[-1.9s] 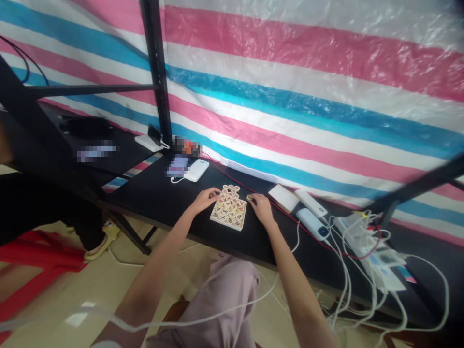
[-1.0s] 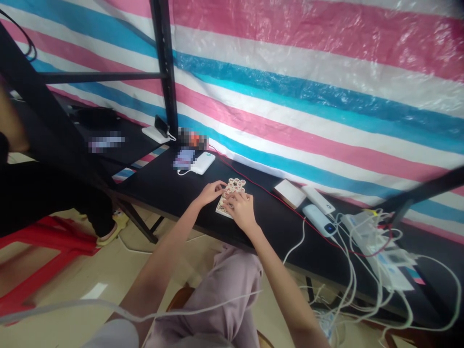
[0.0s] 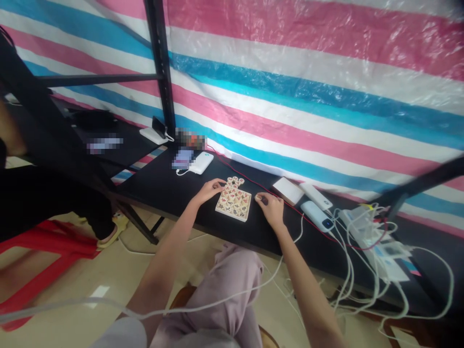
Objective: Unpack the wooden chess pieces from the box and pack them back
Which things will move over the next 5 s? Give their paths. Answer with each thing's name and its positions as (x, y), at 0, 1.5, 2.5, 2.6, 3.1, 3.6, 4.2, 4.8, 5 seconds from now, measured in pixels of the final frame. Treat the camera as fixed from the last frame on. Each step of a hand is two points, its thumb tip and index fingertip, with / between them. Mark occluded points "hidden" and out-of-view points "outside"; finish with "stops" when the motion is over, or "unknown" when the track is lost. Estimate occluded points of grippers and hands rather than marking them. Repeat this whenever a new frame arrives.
round wooden chess piece: hidden (238, 184) (241, 207) (240, 207) hidden hidden hidden hidden hidden
round wooden chess piece: hidden hidden hidden hidden (241, 180) (256, 199) (249, 203) stops
right hand: (257, 197)/(257, 197) (246, 190)/(234, 187) (238, 206)/(239, 207) (239, 207)/(238, 209) (247, 185)/(236, 183) (256, 202)/(252, 202) (250, 204)/(250, 202) (246, 206)/(246, 211) (250, 193)/(246, 194)

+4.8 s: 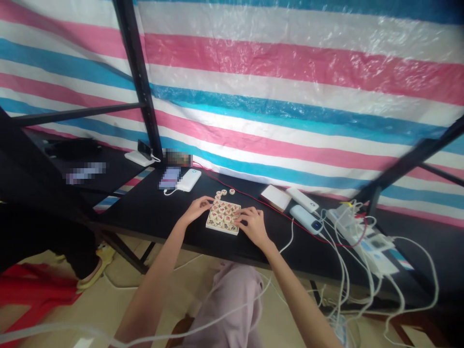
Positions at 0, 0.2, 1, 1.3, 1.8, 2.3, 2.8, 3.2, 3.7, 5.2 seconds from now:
round wooden chess piece: (232, 191) (232, 191) (249, 211) (218, 219) hidden hidden hidden hidden hidden hidden
round wooden chess piece: (217, 198) (217, 198) (217, 198) (217, 198) (217, 198) (217, 198) (229, 198) (258, 219) (221, 222) hidden
round wooden chess piece: (218, 193) (218, 193) (218, 193) (218, 193) (218, 193) (218, 193) (218, 193) (218, 193) (218, 193) (229, 225)
right hand: (237, 219)/(237, 224) (239, 205)/(235, 207) (248, 214)/(249, 212) (218, 223)/(217, 219) (213, 223)/(211, 224) (220, 210)/(216, 211) (231, 201)/(226, 199) (258, 220)/(257, 215) (218, 223)/(218, 222) (229, 228)/(228, 222)

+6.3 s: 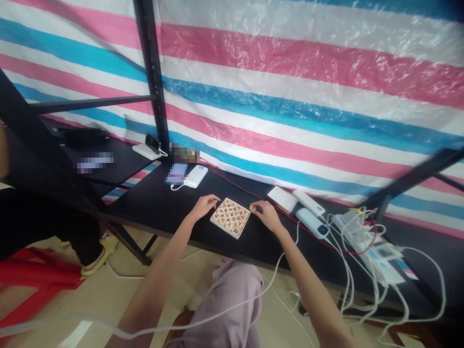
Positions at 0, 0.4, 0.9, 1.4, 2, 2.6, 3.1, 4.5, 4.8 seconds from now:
yellow box lid with white inside: (282, 199) (282, 199) (285, 199) (265, 195) (236, 219) (246, 220) (234, 217) (247, 215) (247, 215)
round wooden chess piece: (253, 208) (239, 232) hidden hidden hidden hidden hidden hidden hidden
left hand: (216, 203)/(221, 202) (216, 203)/(221, 202) (216, 203)/(220, 202) (215, 197)/(213, 187) (224, 206)/(226, 193) (240, 214)/(245, 207) (231, 208)/(227, 196) (201, 157)/(196, 154) (189, 146)/(181, 150)
right hand: (252, 210)/(250, 207) (238, 232)/(236, 231) (270, 209)/(266, 201) (282, 203)/(274, 203) (254, 228)/(248, 220) (256, 227)/(257, 217) unknown

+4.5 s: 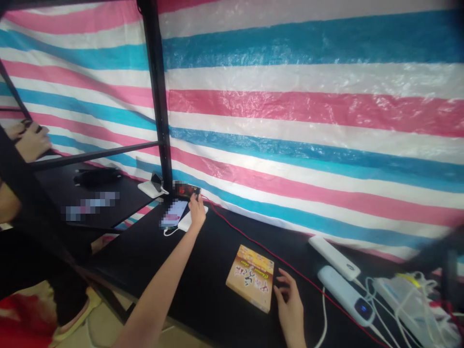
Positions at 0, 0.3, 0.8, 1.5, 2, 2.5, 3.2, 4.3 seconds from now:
left hand: (199, 197)/(195, 193) (189, 184)/(182, 187) (193, 185)/(189, 185) (221, 231)/(226, 231) (226, 235)/(231, 236) (229, 238)/(234, 240) (230, 239)/(236, 240) (234, 248)/(244, 246)
right hand: (276, 285)/(279, 272) (273, 284)/(277, 274) (275, 283)/(275, 277) (276, 272)/(278, 268) (276, 273)/(277, 267) (278, 273)/(278, 266) (280, 271)/(283, 272) (273, 273)/(278, 277)

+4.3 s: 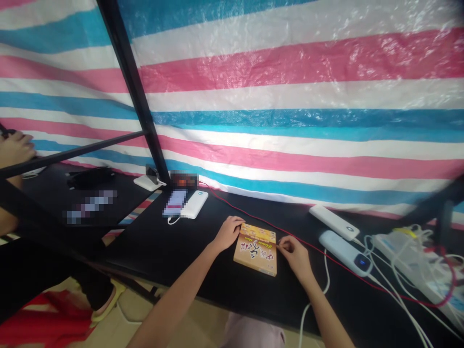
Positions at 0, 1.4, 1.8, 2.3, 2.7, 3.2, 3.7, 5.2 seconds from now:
yellow box lid with white inside: (256, 249) (256, 249) (258, 252) (264, 248) (296, 234) (304, 213) (306, 221) (306, 221)
left hand: (238, 226)/(247, 224) (246, 230)/(246, 232) (246, 253)/(251, 228) (246, 258)/(254, 226) (242, 226)/(242, 221) (236, 224)/(236, 225) (237, 226)/(234, 227) (241, 230)/(236, 230)
right hand: (277, 243)/(282, 246) (277, 243)/(283, 245) (270, 246)/(269, 231) (277, 244)/(278, 225) (319, 239)/(313, 228) (293, 225)/(287, 220) (283, 231)/(275, 228) (272, 244)/(274, 239)

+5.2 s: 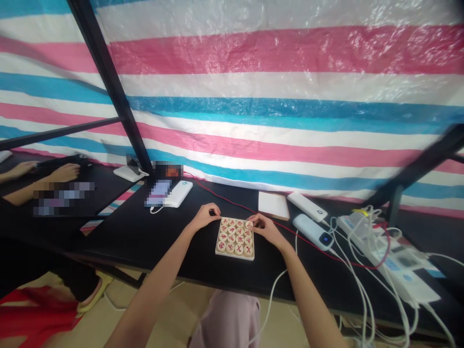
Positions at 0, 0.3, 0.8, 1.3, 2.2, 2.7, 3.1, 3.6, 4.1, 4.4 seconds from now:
round wooden chess piece: (249, 234) (249, 234) (249, 234) (249, 234) (252, 225) (258, 218) stops
round wooden chess piece: (248, 242) (248, 242) (248, 242) (248, 242) (248, 242) (248, 242) (248, 242) (249, 239) (255, 226) (264, 221)
left hand: (221, 217)/(217, 217) (221, 214)/(218, 214) (219, 213)/(219, 208) (218, 213)/(216, 211) stops
right hand: (249, 228)/(251, 224) (248, 226)/(251, 224) (252, 217)/(253, 217) (249, 230)/(245, 225) (251, 227)/(253, 224) (258, 217)/(257, 214) (248, 230)/(245, 226) (248, 247)/(245, 240) (254, 226)/(256, 225) (262, 219)/(263, 219)

